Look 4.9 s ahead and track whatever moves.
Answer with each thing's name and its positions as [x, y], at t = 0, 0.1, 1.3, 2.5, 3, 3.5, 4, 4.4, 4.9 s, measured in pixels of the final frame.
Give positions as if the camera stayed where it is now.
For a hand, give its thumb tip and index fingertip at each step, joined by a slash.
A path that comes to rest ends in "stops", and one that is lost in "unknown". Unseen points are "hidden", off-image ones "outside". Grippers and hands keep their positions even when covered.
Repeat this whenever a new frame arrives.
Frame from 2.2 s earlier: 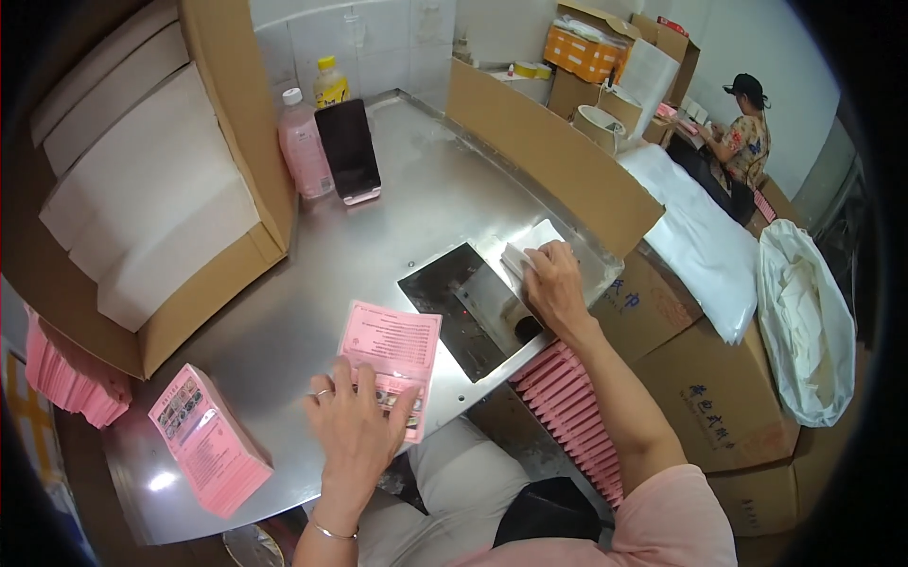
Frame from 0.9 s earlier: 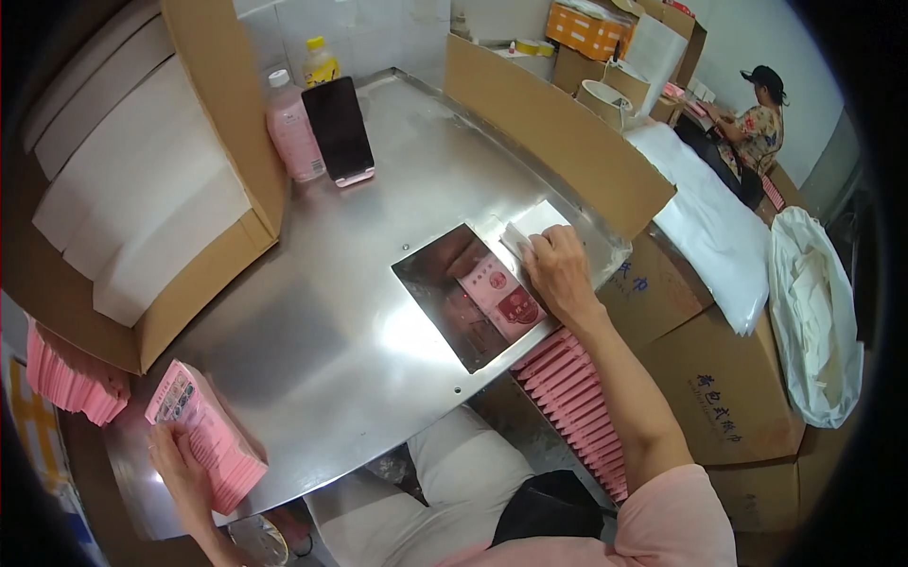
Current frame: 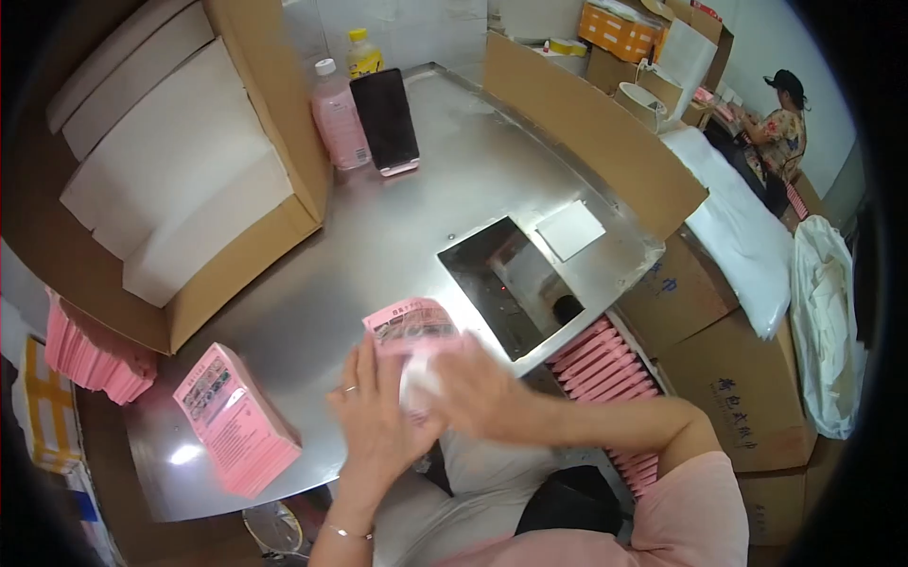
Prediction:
pink printed wrapper: [416, 354] [433, 322] [400, 360] stops
long block of white tissues: [145, 133] [145, 133] [145, 133] [147, 127] [152, 133] [156, 130] [108, 168] [346, 234] [363, 238]
left hand: [433, 404]/[393, 349] [448, 380]/[402, 328] [293, 421]/[250, 398] [120, 189]/[86, 193] [118, 183]/[71, 187] [123, 181]/[90, 171] [61, 260]/[13, 247] [281, 273]/[224, 261] [297, 278]/[247, 258]
right hand: [438, 400]/[417, 378] [415, 356]/[404, 332] [594, 236]/[596, 225] [211, 96]/[244, 53] [204, 105]/[232, 47] [201, 101]/[218, 50] [192, 139]/[222, 69] [426, 206]/[442, 140] [453, 231]/[454, 184]

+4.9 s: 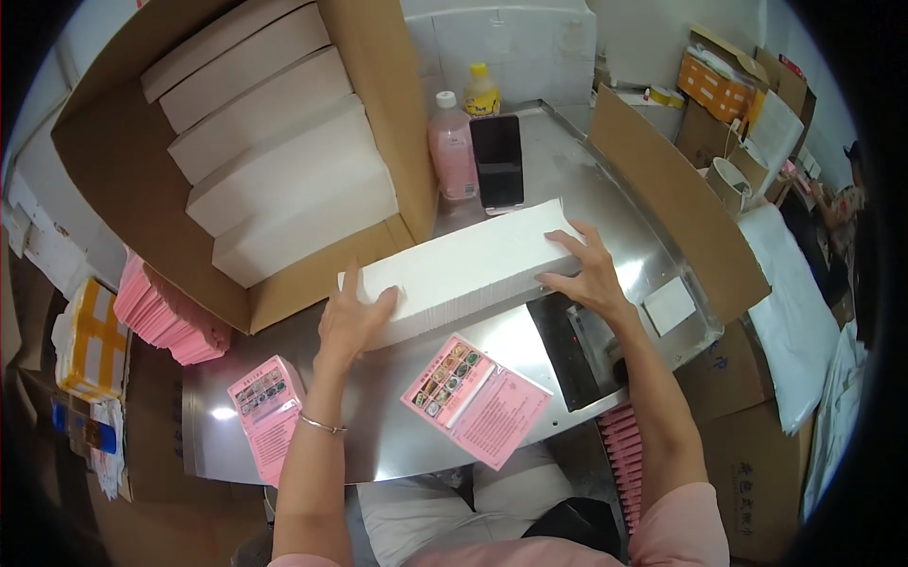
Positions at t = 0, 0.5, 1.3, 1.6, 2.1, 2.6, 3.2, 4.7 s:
long block of white tissues: [461, 272] [459, 272] [432, 278] [417, 285] [408, 284] hidden hidden hidden
short stack of white tissues: hidden hidden [645, 213] [645, 213] [645, 213] [645, 213] [647, 217] [677, 292]
short stack of white tissues: hidden hidden hidden [536, 218] [599, 215] [599, 215] [600, 213] [657, 244]
short stack of white tissues: hidden hidden hidden hidden hidden [550, 222] [571, 227] [623, 211]
short stack of white tissues: hidden hidden hidden hidden hidden [402, 306] [529, 221] [608, 178]
left hand: [393, 295]/[345, 265] [380, 292]/[335, 270] [381, 296]/[350, 269] [361, 301]/[335, 285] [412, 274]/[356, 268] [425, 316]/[357, 268] [505, 223]/[501, 231] [480, 429]/[487, 399]
right hand: [543, 281]/[551, 237] [554, 274]/[571, 234] [491, 301]/[497, 254] [549, 262]/[560, 228] [451, 319]/[451, 262] [545, 264]/[531, 240] [671, 221]/[648, 218] [631, 359]/[637, 338]

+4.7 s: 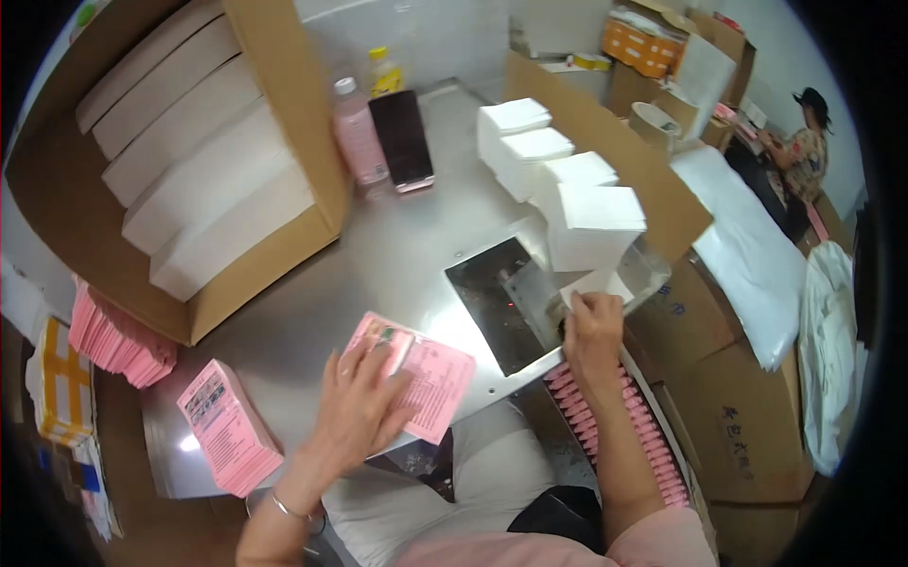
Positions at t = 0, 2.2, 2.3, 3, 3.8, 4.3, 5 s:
pink printed wrapper: hidden [383, 354] [385, 355] [387, 363] [497, 306] [540, 308] hidden
pink printed wrapper: hidden hidden hidden hidden hidden [249, 411] [396, 376]
left hand: [414, 411]/[415, 377] [418, 390]/[388, 369] [417, 390]/[386, 369] [410, 389]/[387, 373] [401, 438]/[402, 411] [244, 420]/[236, 416] [408, 392]/[397, 392]
right hand: [571, 317]/[574, 294] [592, 223]/[596, 214] [592, 222]/[596, 214] [607, 231]/[607, 202] [505, 319]/[507, 314] [601, 228]/[606, 225] [607, 229]/[610, 227]

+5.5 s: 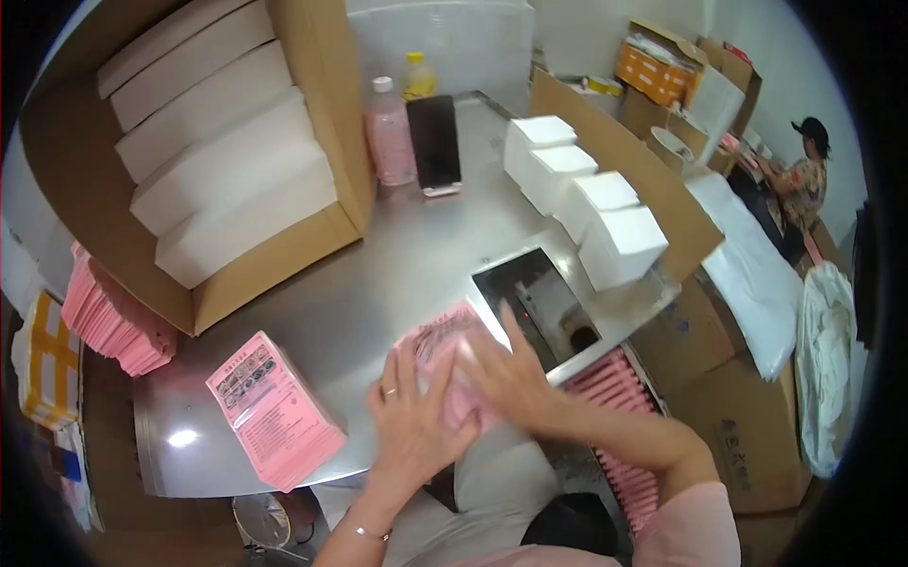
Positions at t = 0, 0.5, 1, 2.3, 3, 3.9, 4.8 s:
pink printed wrapper: [454, 369] [421, 367] [432, 369] [556, 316] hidden hidden hidden
pink printed wrapper: hidden hidden hidden [270, 385] [453, 377] [446, 357] [473, 364]
thin bunch of white tissues: hidden hidden hidden [614, 224] [465, 363] hidden hidden
thin bunch of white tissues: hidden hidden hidden hidden hidden [611, 238] [464, 409]
left hand: [466, 416]/[425, 357] [459, 395]/[421, 360] [456, 395]/[427, 366] [270, 418]/[268, 406] [455, 414]/[446, 376] [455, 392]/[436, 362] [461, 417]/[453, 351]
right hand: [459, 395]/[448, 374] [608, 245]/[615, 234] [614, 254]/[612, 233] [607, 245]/[611, 242] [513, 378]/[494, 352] [606, 258]/[608, 244] [478, 428]/[460, 411]

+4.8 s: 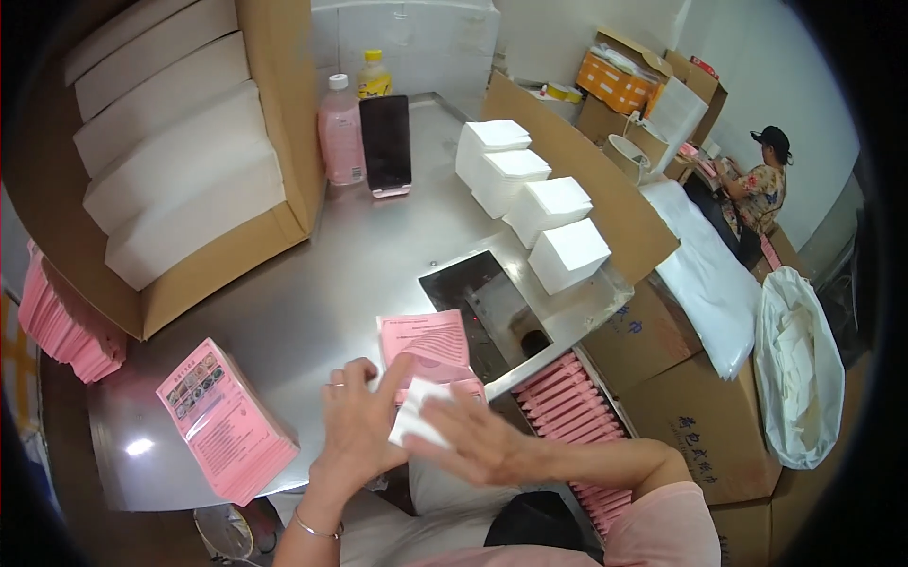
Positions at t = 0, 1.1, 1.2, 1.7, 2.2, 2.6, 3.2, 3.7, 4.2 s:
pink printed wrapper: [430, 369] [522, 341] [522, 341] hidden hidden hidden hidden hidden hidden
pink printed wrapper: hidden [407, 381] [402, 380] [431, 388] [395, 368] [401, 363] [430, 328] [509, 319] [509, 319]
left hand: [419, 422]/[409, 355] [392, 406]/[389, 400] [400, 397]/[393, 392] [427, 412]/[421, 400] [426, 401]/[392, 347] [428, 395]/[399, 358] [441, 412]/[431, 342] [199, 448]/[193, 430] [218, 432]/[197, 412]
right hand: [437, 433]/[418, 416] [571, 254]/[574, 255] [571, 254]/[574, 256] [565, 273]/[557, 245] [441, 387]/[426, 365] [562, 263]/[565, 256] [430, 352]/[425, 329] [556, 267]/[560, 257] [562, 267]/[563, 255]

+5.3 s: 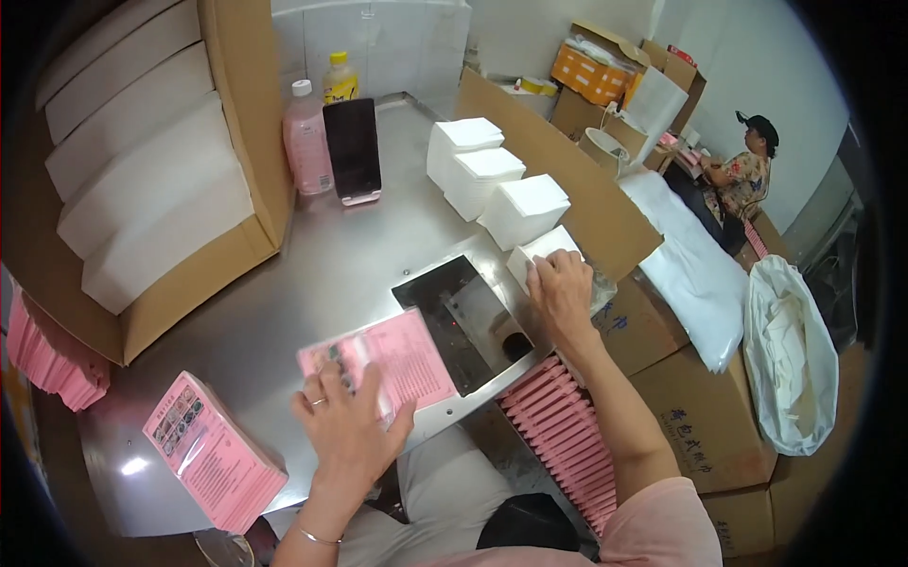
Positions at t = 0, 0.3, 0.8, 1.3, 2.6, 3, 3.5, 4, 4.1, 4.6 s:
pink printed wrapper: [377, 369] [414, 385] [428, 330] [490, 326] hidden hidden hidden hidden hidden hidden
pink printed wrapper: hidden hidden hidden [205, 443] [390, 376] [395, 337] [487, 322] [487, 322] hidden hidden
pink printed wrapper: hidden hidden hidden hidden hidden hidden [203, 435] [203, 407] [326, 384] [371, 376]
thin bunch of white tissues: hidden hidden hidden hidden hidden hidden hidden [538, 255] [552, 247] [369, 353]
left hand: [401, 404]/[369, 369] [419, 421]/[398, 387] [388, 444]/[385, 386] [203, 472]/[197, 455] [402, 412]/[378, 381] [420, 422]/[401, 356] [210, 453]/[187, 437] [230, 427]/[221, 415] [346, 427]/[344, 410] [415, 410]/[378, 360]
right hand: [534, 269]/[536, 255] [542, 281]/[536, 256] [432, 338]/[429, 325] [532, 272]/[536, 262] [540, 278]/[539, 264] [403, 359]/[392, 341] [520, 288]/[524, 282] [550, 272]/[546, 253] [546, 272]/[540, 248] [404, 409]/[390, 389]

